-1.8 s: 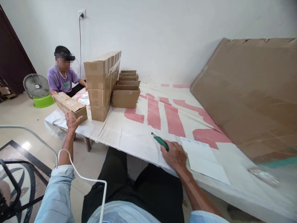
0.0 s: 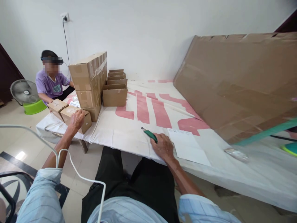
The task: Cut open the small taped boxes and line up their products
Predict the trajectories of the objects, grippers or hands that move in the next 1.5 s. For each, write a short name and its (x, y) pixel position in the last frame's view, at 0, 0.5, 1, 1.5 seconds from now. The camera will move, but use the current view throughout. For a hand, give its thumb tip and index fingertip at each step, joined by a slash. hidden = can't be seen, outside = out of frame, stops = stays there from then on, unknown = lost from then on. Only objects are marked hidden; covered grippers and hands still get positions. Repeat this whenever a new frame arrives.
small taped cardboard box: (77, 118) (93, 125) (91, 124) (103, 126)
left hand: (82, 116)/(85, 117) (90, 116)/(86, 114) (79, 114)/(77, 113) (93, 118)/(91, 116)

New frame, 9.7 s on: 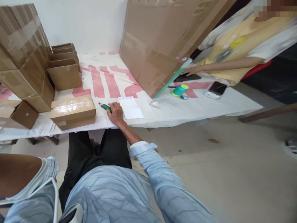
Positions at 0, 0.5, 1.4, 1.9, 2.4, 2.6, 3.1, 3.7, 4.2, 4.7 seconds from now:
small taped cardboard box: (73, 112) (73, 112) (73, 112) (73, 112) (73, 112) (73, 112) (73, 112) (73, 119) (75, 122) (73, 122)
green utility knife: (105, 107) (106, 110) (108, 116) (108, 116) (108, 116) (108, 116) (108, 116) (104, 114) (113, 114) (97, 103)

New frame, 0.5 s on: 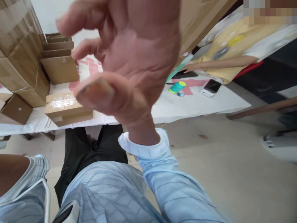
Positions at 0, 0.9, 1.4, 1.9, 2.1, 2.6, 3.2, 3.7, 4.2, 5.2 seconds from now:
small taped cardboard box: (68, 108) (68, 108) (68, 108) (68, 108) (68, 108) (68, 108) (68, 114) (71, 117) stops
green utility knife: (104, 105) (106, 111) (106, 111) (106, 111) (106, 111) (106, 111) (101, 109) (110, 110) (94, 98) (85, 110)

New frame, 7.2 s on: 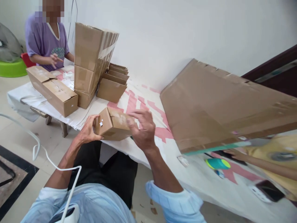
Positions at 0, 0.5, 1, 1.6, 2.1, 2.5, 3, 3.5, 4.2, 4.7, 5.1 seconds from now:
small taped cardboard box: (114, 125) (111, 125) (120, 123) (111, 120) (108, 119) (106, 118) (108, 119) (107, 119) (111, 121) stops
left hand: (103, 139)/(100, 117) (108, 139)/(108, 116) (108, 133)/(106, 113) (100, 130)/(95, 111) (96, 131)/(91, 111) (95, 131)/(90, 111) (100, 131)/(92, 112) (96, 132)/(91, 112) (103, 126)/(96, 106) (103, 126)/(98, 108) (103, 126)/(98, 108)
right hand: (128, 120)/(125, 117) (110, 125)/(109, 126) unknown

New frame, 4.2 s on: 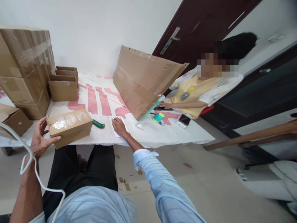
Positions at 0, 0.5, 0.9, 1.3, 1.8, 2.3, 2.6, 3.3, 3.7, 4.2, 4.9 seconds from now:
small taped cardboard box: (70, 128) (71, 127) (71, 127) (71, 127) (71, 128) (72, 130) (73, 132) (73, 136) stops
green utility knife: (98, 125) (98, 125) (98, 125) (98, 125) (98, 125) (98, 125) (98, 128) (93, 115) (82, 126) (69, 128) (65, 128)
left hand: (62, 137)/(47, 119) (62, 137)/(51, 121) (62, 137)/(51, 120) (62, 136)/(51, 120) (62, 136)/(51, 120) (60, 139)/(49, 123) (61, 143)/(50, 126) (61, 149)/(52, 130) stops
right hand: (113, 123)/(110, 123) (112, 120)/(111, 123) (112, 120)/(113, 124) (112, 120)/(111, 122) (112, 121)/(111, 122) (107, 122)/(105, 121) (96, 130)/(95, 127) (100, 115)/(100, 117) (90, 123)/(91, 125) (78, 125)/(79, 127) (73, 126)/(77, 126)

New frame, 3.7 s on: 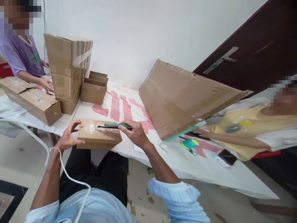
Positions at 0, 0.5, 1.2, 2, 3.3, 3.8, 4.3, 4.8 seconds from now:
small taped cardboard box: (99, 134) (98, 134) (98, 134) (99, 134) (93, 134) stops
green utility knife: (115, 126) (105, 125) (99, 124) (129, 126) hidden (118, 137) stops
right hand: (118, 125)/(118, 127) (108, 124)/(108, 126) (102, 124)/(104, 125) (133, 125)/(133, 128) (108, 127)/(106, 123) (105, 125)/(105, 124) (102, 123)/(106, 124) (103, 118)/(105, 120)

